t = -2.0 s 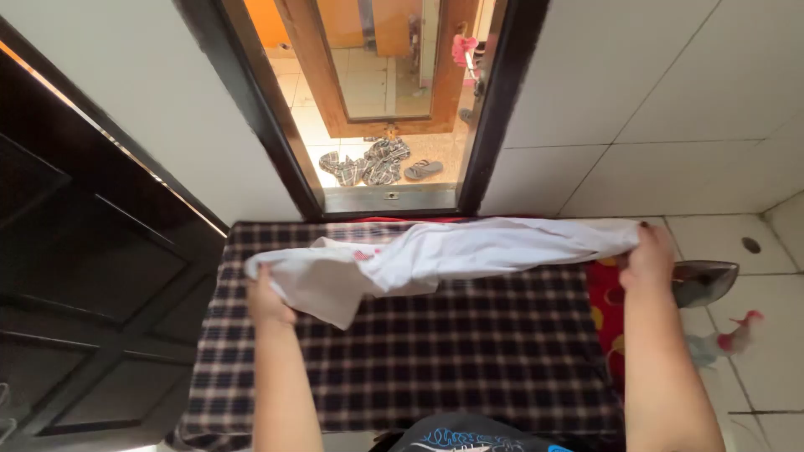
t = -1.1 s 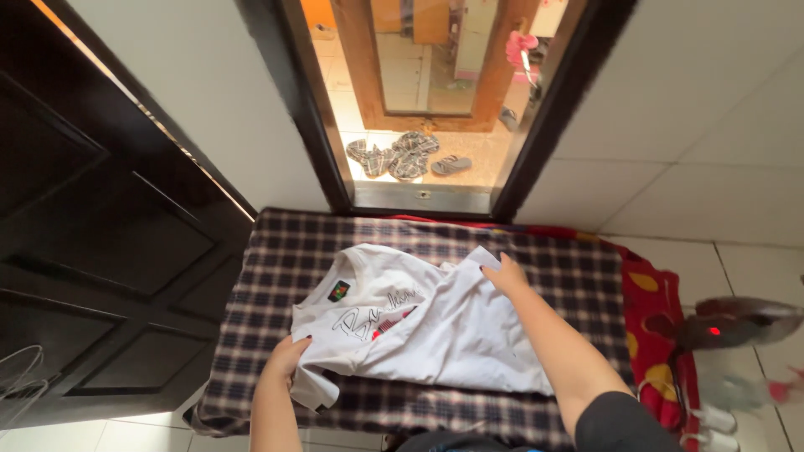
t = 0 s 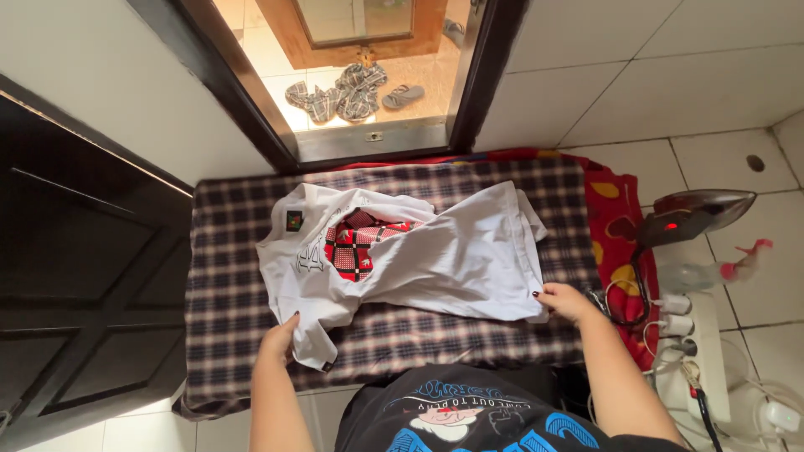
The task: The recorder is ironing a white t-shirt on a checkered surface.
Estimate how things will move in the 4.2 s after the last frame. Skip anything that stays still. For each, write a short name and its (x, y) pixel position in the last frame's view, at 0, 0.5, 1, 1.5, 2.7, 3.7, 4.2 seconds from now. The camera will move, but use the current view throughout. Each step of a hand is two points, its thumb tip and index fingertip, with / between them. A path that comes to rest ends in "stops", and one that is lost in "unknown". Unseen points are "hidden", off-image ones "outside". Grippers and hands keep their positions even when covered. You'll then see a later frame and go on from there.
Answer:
white t-shirt with red map print: (400, 257) (436, 248) (431, 192) (416, 241) (424, 255) (417, 241) (417, 243)
left hand: (299, 315)/(301, 319) (167, 271)/(175, 261) (152, 167)/(141, 150) (263, 325)/(254, 322) (322, 393)/(324, 386) (253, 284)/(255, 287) (285, 324)/(286, 329)
right hand: (534, 295)/(532, 299) (750, 224)/(748, 236) (738, 120)/(744, 114) (602, 286)/(604, 280) (487, 301)/(485, 276) (327, 321)/(308, 297) (346, 332)/(330, 304)

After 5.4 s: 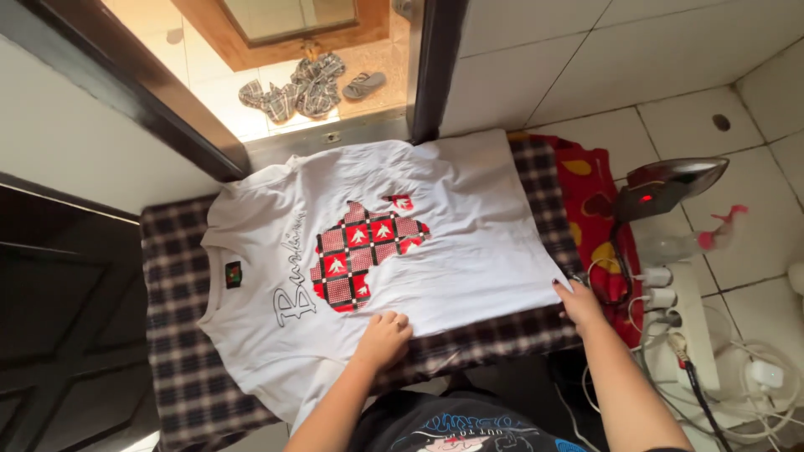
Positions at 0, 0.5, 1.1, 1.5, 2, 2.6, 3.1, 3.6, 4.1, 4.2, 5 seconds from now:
white t-shirt with red map print: (383, 249) (399, 249) (392, 245) (402, 245) (411, 241) (407, 268) (409, 262) (395, 257) (386, 258) stops
clothes iron: (666, 187) (666, 187) (666, 187) (666, 187) (666, 187) (663, 204) (537, 232) (501, 297) (473, 317) (466, 315) (410, 337)
left hand: (403, 345)/(406, 334) (478, 284)/(476, 277) (528, 213)/(529, 213) (535, 213)/(537, 209) (515, 350)/(524, 312) (567, 336)/(578, 308) (474, 348)/(473, 336) (375, 361)/(376, 361) (358, 375)/(343, 376) (354, 378)/(346, 379) (338, 393)/(306, 399)
right hand: (553, 285)/(555, 285) (572, 305)/(572, 302) (565, 311)/(566, 317) (572, 308)/(582, 309) (527, 295)/(530, 262) (642, 217)/(652, 216) (541, 239)/(554, 219) (488, 312)/(488, 298) (458, 338)/(458, 323) (448, 337)/(451, 322) (395, 369)/(393, 350)

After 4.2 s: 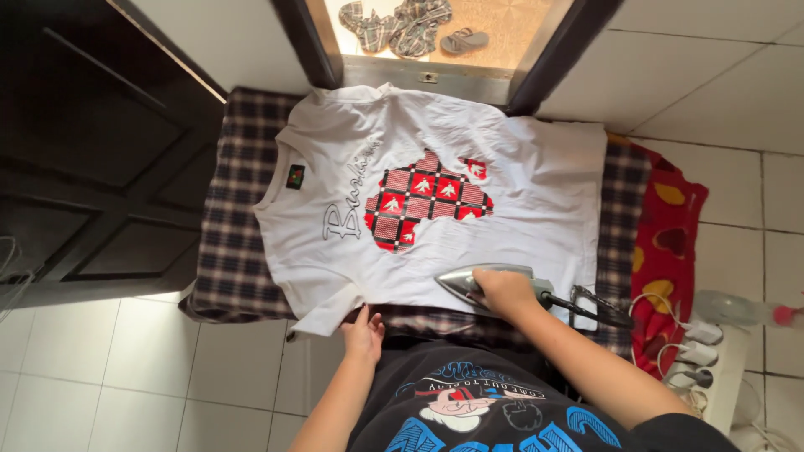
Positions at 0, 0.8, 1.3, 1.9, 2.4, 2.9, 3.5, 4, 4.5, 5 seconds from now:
white t-shirt with red map print: (433, 207) (429, 204) (433, 208) (443, 208) (449, 206) (451, 204) (443, 200) (440, 205) (430, 197) (423, 194)
clothes iron: (494, 288) (426, 286) (442, 298) (552, 291) (543, 303) (571, 301) (485, 292) (453, 281) (364, 263) (293, 233)
left hand: (366, 306)/(357, 304) (348, 312)/(317, 306) (344, 313)/(322, 307) (347, 310)/(326, 305) (405, 310)/(407, 298) (384, 306)/(387, 299) (375, 304)/(381, 300) (295, 254)/(279, 261) (286, 236)/(282, 245) (271, 237)/(273, 245)
right hand: (471, 299)/(479, 287) (411, 308)/(415, 291) (424, 316)/(430, 298) (537, 284)/(559, 281) (515, 303)/(532, 293) (543, 303)/(559, 295) (461, 307)/(471, 296) (444, 296)/(452, 277) (368, 273)/(365, 252) (307, 230)/(306, 217)

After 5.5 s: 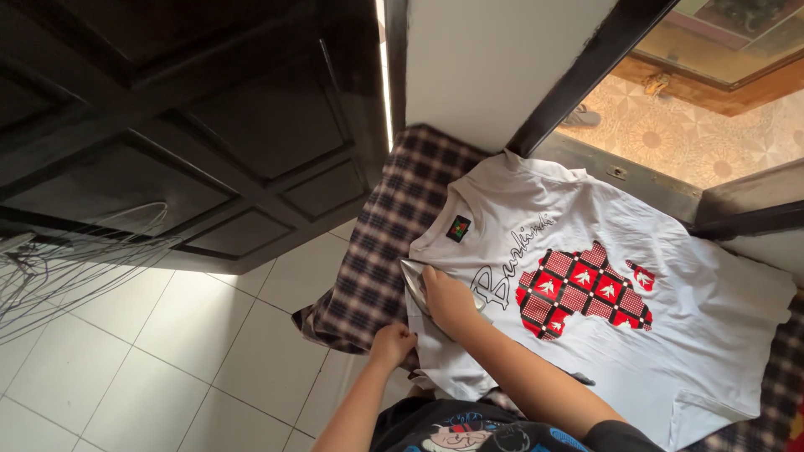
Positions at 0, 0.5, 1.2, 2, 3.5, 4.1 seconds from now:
white t-shirt with red map print: (588, 299) (585, 304) (586, 298) (568, 303) stops
clothes iron: (433, 291) (443, 305) (558, 385) (586, 390) outside (701, 394)
left hand: (414, 337)/(407, 339) (403, 330)/(403, 336) (411, 251)/(405, 260) (501, 392)/(528, 364) (552, 372)/(563, 336) (559, 382)/(558, 339)
right hand: (426, 287)/(430, 278) (434, 296)/(436, 291) (560, 383)/(578, 372) (598, 377)/(617, 381) outside (720, 391)/(740, 389)

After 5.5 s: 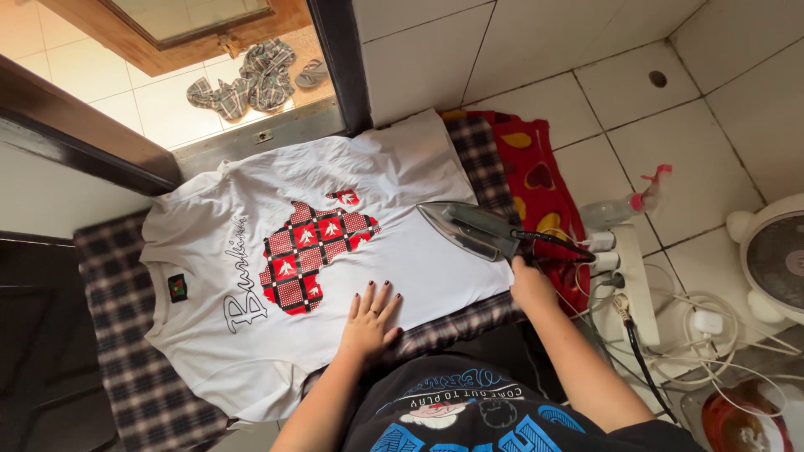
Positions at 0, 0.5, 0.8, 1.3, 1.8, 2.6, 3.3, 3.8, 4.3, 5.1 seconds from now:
clothes iron: (471, 231) (463, 239) (487, 275) (491, 289) (490, 246) (454, 252) (434, 266) (401, 267) (396, 282) (454, 252)
left hand: (399, 329)/(398, 295) (386, 325)/(388, 325) (355, 309)/(374, 310) (352, 311)/(372, 313) (357, 296)/(356, 289) (370, 308)/(350, 272) (362, 321)/(336, 287) (358, 325)/(334, 292) (341, 324)/(313, 299) (345, 335)/(326, 303)
right hand: (508, 279)/(513, 267) (451, 251)/(468, 232) (489, 291)/(487, 276) (477, 312)/(488, 288) (483, 244)/(499, 237) (436, 240)/(457, 235) (416, 269)/(430, 253) (386, 272)/(394, 256) (387, 298)/(389, 280) (438, 250)/(451, 240)

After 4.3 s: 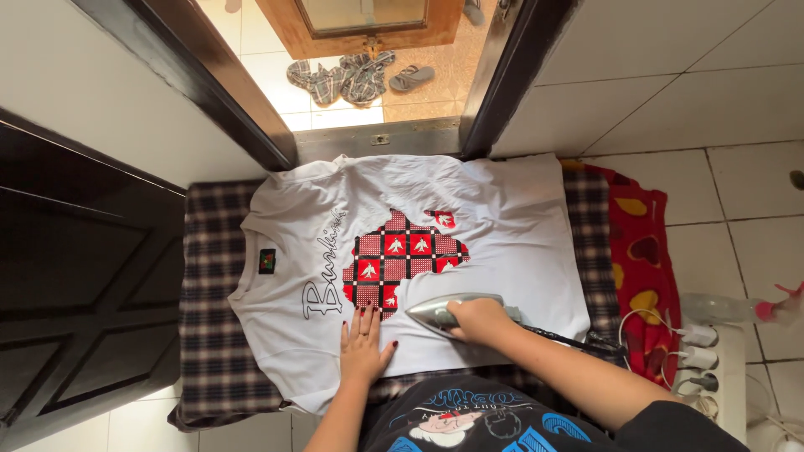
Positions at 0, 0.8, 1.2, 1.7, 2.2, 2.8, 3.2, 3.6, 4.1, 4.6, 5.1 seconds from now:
white t-shirt with red map print: (408, 264) (408, 264) (402, 262) (415, 268) (408, 264) (410, 265) (410, 265) (413, 265) (414, 273) (419, 312) (436, 294)
clothes iron: (459, 316) (524, 302) (464, 303) (440, 339) (434, 334) (485, 333) (609, 289) (638, 295) stops
left hand: (395, 342)/(374, 309) (394, 354)/(386, 317) (295, 350)/(244, 366) (272, 363)/(270, 371) (270, 364)/(268, 371) (358, 326)/(339, 306) (332, 323)/(292, 320) (312, 345)/(259, 367) (268, 369)/(263, 376) (288, 396)/(265, 387) (512, 236)/(514, 210)
right hand: (452, 332)/(457, 315) (516, 299)/(530, 292) (456, 318)/(460, 302) (426, 359)/(432, 344) (418, 345)/(428, 329) (490, 335)/(507, 328) (622, 280)/(646, 275) (564, 340)/(587, 313) (582, 345)/(577, 341) (615, 352)/(624, 333) (582, 335)/(601, 315)

